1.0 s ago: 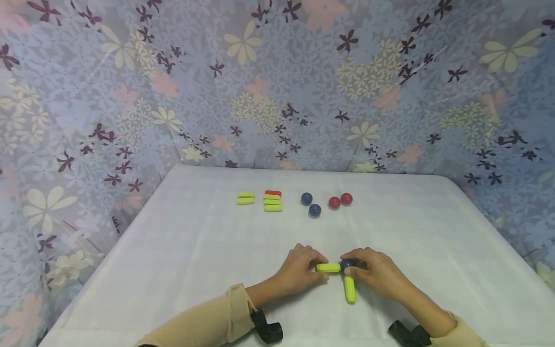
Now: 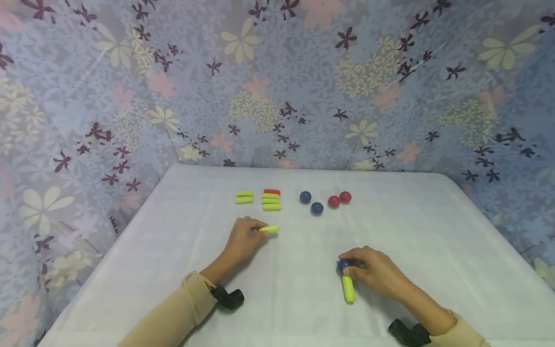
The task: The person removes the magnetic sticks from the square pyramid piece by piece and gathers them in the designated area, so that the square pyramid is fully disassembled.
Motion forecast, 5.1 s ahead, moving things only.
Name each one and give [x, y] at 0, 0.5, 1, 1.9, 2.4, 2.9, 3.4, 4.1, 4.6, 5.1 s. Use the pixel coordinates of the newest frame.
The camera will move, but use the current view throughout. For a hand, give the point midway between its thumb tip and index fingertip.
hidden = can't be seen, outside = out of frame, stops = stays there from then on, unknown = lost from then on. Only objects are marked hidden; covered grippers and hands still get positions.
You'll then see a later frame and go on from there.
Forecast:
yellow magnetic stick: [268, 229] [243, 206] [243, 202] stops
yellow magnetic stick: [349, 288] [349, 288] [347, 288] [327, 267] [327, 267] [328, 267] [311, 258] [243, 210] stops
left hand: [275, 229] [251, 206] [249, 201] [251, 199] [318, 252] [335, 266] [316, 256] [251, 209] [251, 205] [282, 249]

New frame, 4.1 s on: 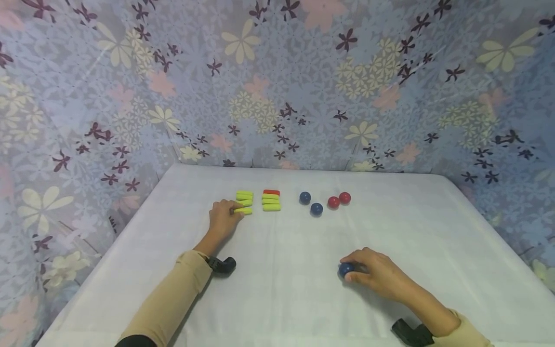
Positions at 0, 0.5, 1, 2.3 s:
blue magnetic ball: [346, 270] [347, 269] [346, 269] [349, 207]
left hand: [251, 210] [250, 205] [282, 250] [292, 281]
right hand: [348, 269] [349, 269] [348, 268] [356, 205]

